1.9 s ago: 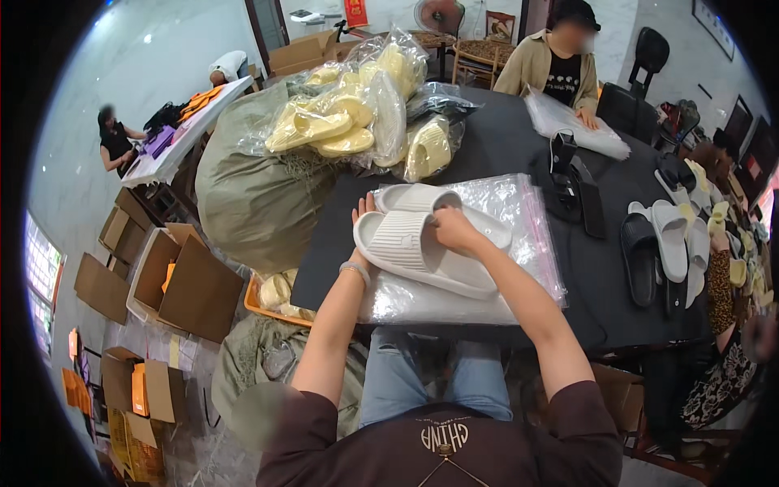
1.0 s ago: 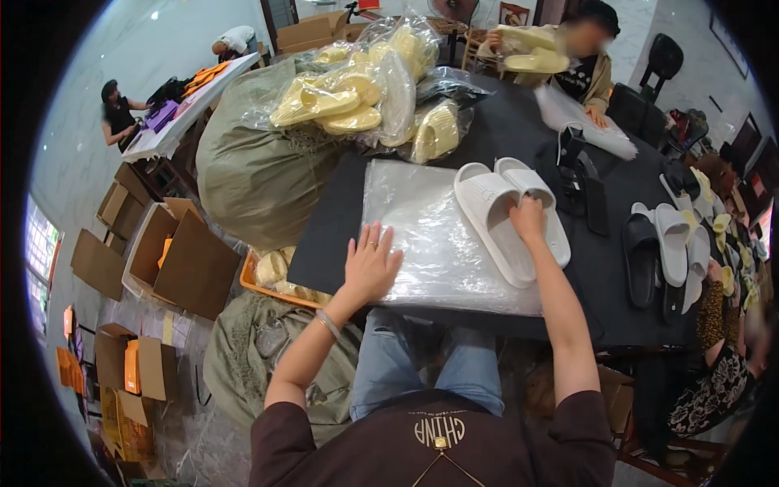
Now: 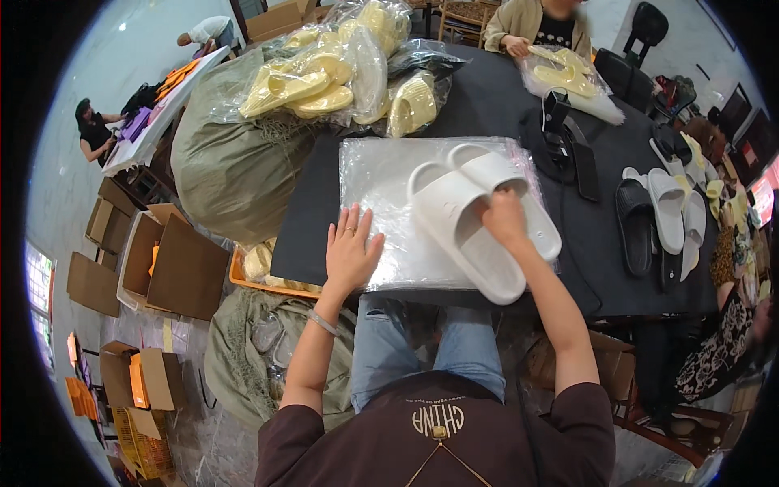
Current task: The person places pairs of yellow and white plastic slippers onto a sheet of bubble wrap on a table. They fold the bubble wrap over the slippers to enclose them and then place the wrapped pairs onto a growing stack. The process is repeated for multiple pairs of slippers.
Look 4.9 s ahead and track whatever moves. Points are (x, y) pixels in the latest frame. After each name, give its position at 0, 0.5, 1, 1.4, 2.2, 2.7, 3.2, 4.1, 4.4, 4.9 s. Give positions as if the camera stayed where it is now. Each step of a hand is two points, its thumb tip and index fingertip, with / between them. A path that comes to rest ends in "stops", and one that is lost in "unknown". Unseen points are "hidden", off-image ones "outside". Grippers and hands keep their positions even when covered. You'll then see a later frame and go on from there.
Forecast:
pair of white slippers: (483, 219) (530, 184) (616, 281) (613, 286) (634, 236) stops
right hand: (480, 204)/(487, 199) (536, 168)/(546, 165) (623, 270)/(625, 263) (626, 276)/(623, 264) (638, 231)/(646, 220) (636, 227)/(646, 219) (553, 161)/(546, 150) (470, 179)/(460, 175) stops

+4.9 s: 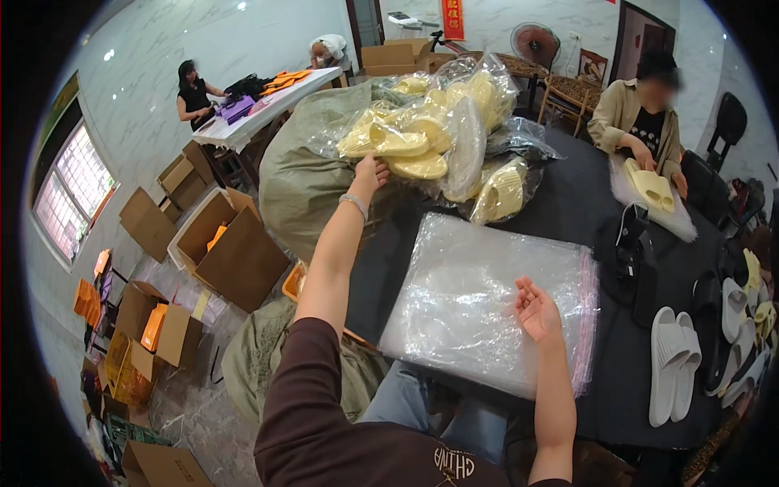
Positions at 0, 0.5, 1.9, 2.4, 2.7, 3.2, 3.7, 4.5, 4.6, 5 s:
pair of yellow slippers: (389, 136) (391, 137) (490, 277) (495, 297) (495, 297) (495, 297) (490, 296) (520, 284) (521, 287) (532, 291)
clear plastic slipper bag: (380, 136) (385, 135) (466, 281) (482, 291) (477, 304) (475, 306) (470, 303) (497, 289) (499, 290) (505, 290)
left hand: (371, 146)/(378, 160) (381, 138)/(381, 149) (489, 322)/(489, 303) (410, 334)/(389, 310) (377, 302)/(367, 289) (386, 313)/(388, 294) (386, 310)/(386, 296) (389, 308)/(381, 287) (403, 266)/(397, 265) (440, 241)/(437, 242)
right hand: (533, 285)/(524, 278) (529, 287)/(521, 279) (565, 264)/(557, 247) (581, 268)/(582, 262) (566, 288)/(555, 287) (569, 314)/(560, 291) (526, 308)/(528, 276) (525, 277)/(523, 264) (528, 283)/(526, 266) (531, 287)/(527, 273)

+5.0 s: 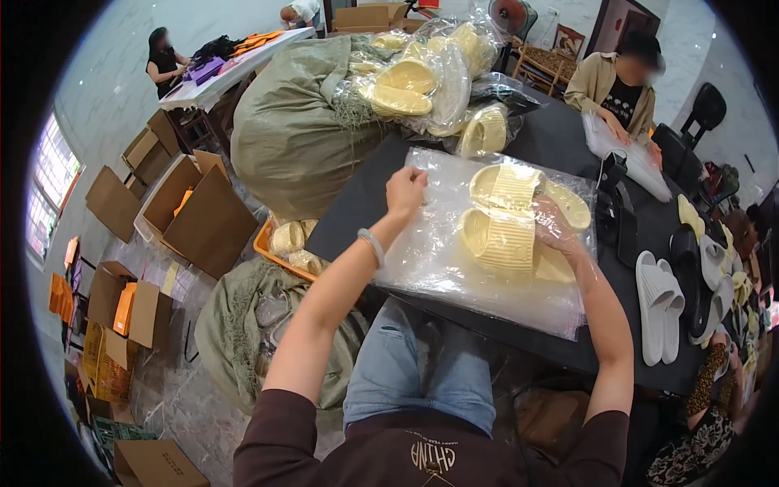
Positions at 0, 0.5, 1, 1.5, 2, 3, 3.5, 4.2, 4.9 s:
pair of yellow slippers: (521, 222) (586, 232) (654, 238) (450, 242) (525, 244) (528, 250) (523, 234) (534, 227) (532, 229)
left hand: (426, 174)/(422, 176) (417, 177)/(411, 179) (426, 209)/(418, 184) (432, 274)/(434, 238) (445, 267)/(417, 220) (422, 171)/(410, 144) unknown
right hand: (519, 219)/(514, 206) (581, 224)/(580, 210) (668, 224)/(665, 212) (451, 234)/(458, 212) (529, 236)/(538, 219) (534, 237)/(541, 220) (530, 228)/(531, 207) (535, 211)/(540, 205) (537, 213)/(546, 202)

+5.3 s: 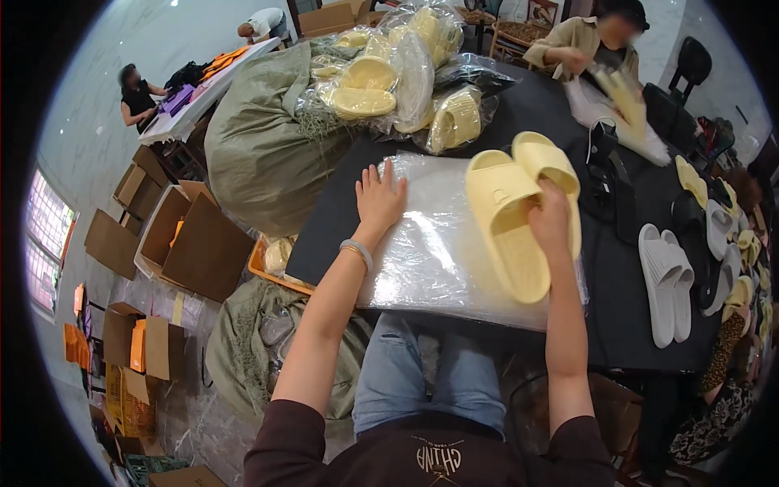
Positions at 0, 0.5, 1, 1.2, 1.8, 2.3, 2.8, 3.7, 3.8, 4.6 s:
pair of yellow slippers: (523, 213) (501, 253) (528, 196) (503, 218) stops
right hand: (526, 200)/(530, 180) (502, 247)/(503, 224) (546, 190)/(546, 169) (511, 204)/(514, 188) (499, 214)/(510, 190) stops

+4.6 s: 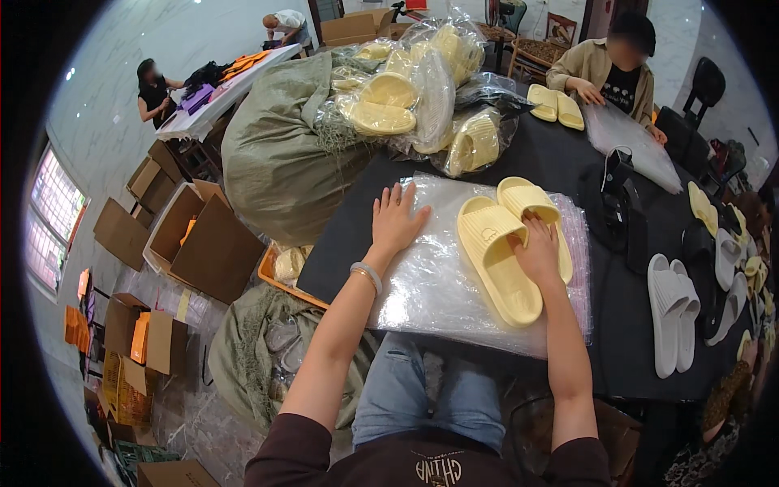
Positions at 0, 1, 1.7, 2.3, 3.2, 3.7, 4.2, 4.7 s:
pair of yellow slippers: (514, 247) (545, 244) (511, 253) (520, 251) (533, 248) stops
right hand: (513, 239)/(523, 218) (550, 230)/(559, 218) (514, 244)/(518, 224) unknown

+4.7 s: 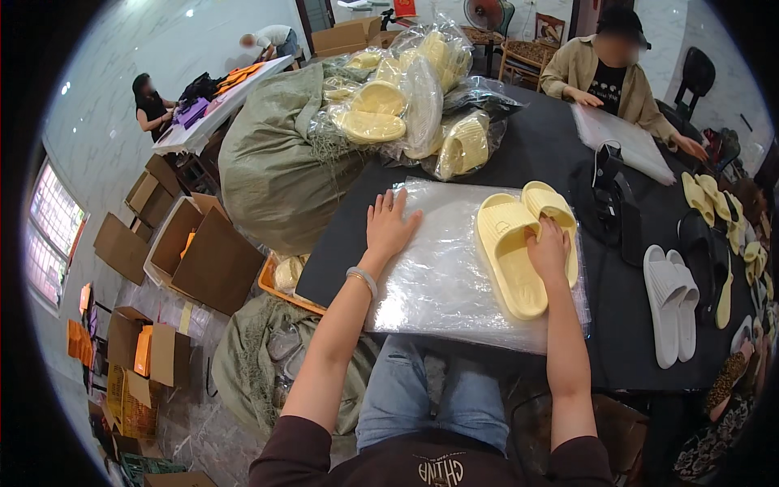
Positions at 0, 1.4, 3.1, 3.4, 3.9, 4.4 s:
pair of yellow slippers: (526, 246) (547, 238) (704, 270) (701, 279) stops
right hand: (530, 234)/(540, 218) (553, 227)/(561, 211) (699, 275)/(705, 274) (706, 270)/(711, 267) (550, 172)/(543, 159) (481, 221)/(475, 220)

